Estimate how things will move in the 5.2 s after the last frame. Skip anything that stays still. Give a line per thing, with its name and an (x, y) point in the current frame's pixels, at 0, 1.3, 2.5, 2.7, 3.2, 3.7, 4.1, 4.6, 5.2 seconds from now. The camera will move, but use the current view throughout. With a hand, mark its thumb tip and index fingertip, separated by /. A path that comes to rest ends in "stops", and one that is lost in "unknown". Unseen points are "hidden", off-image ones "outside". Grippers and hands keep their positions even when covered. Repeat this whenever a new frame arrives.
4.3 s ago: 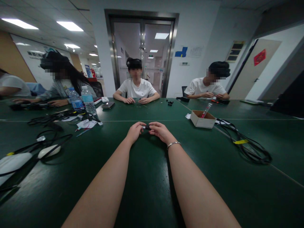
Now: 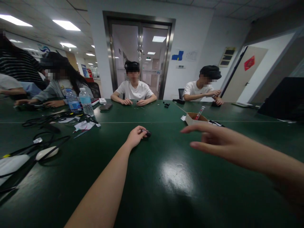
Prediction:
small black device: (148, 134) (144, 128) stops
left hand: (147, 131)/(145, 130) (143, 125)/(140, 127) (139, 123)/(139, 132) (139, 123)/(139, 132) (143, 126)/(141, 127) (139, 126)/(140, 124) stops
right hand: (181, 145)/(177, 135) (145, 124)/(147, 125) (144, 128)/(145, 125) (144, 129)/(145, 125) (145, 125)/(146, 126) stops

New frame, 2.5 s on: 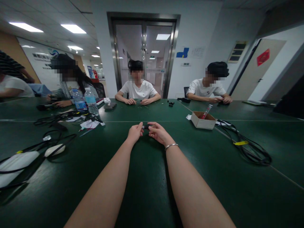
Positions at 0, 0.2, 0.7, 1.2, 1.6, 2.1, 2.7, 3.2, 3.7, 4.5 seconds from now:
left hand: (142, 122)/(142, 131) (142, 122)/(143, 131) (147, 125)/(145, 126) (143, 125)/(143, 123) (145, 125)/(146, 125) stops

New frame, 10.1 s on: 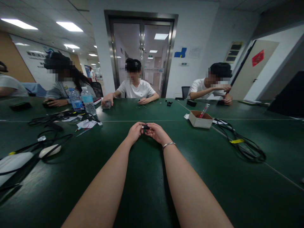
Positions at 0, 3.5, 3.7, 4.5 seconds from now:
small black device: (146, 127) (146, 137) (146, 137) (145, 133)
right hand: (147, 126)/(147, 124) (148, 139)/(144, 132) (150, 135)/(145, 131) (153, 131)/(149, 127)

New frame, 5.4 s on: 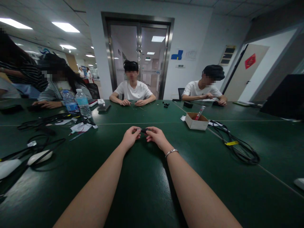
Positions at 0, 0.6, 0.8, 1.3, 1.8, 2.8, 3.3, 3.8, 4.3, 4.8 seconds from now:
left hand: (141, 130)/(140, 129) (143, 130)/(141, 132) (142, 129)/(140, 133) (140, 127)/(139, 138) (141, 128)/(140, 136) (139, 129)/(142, 130) stops

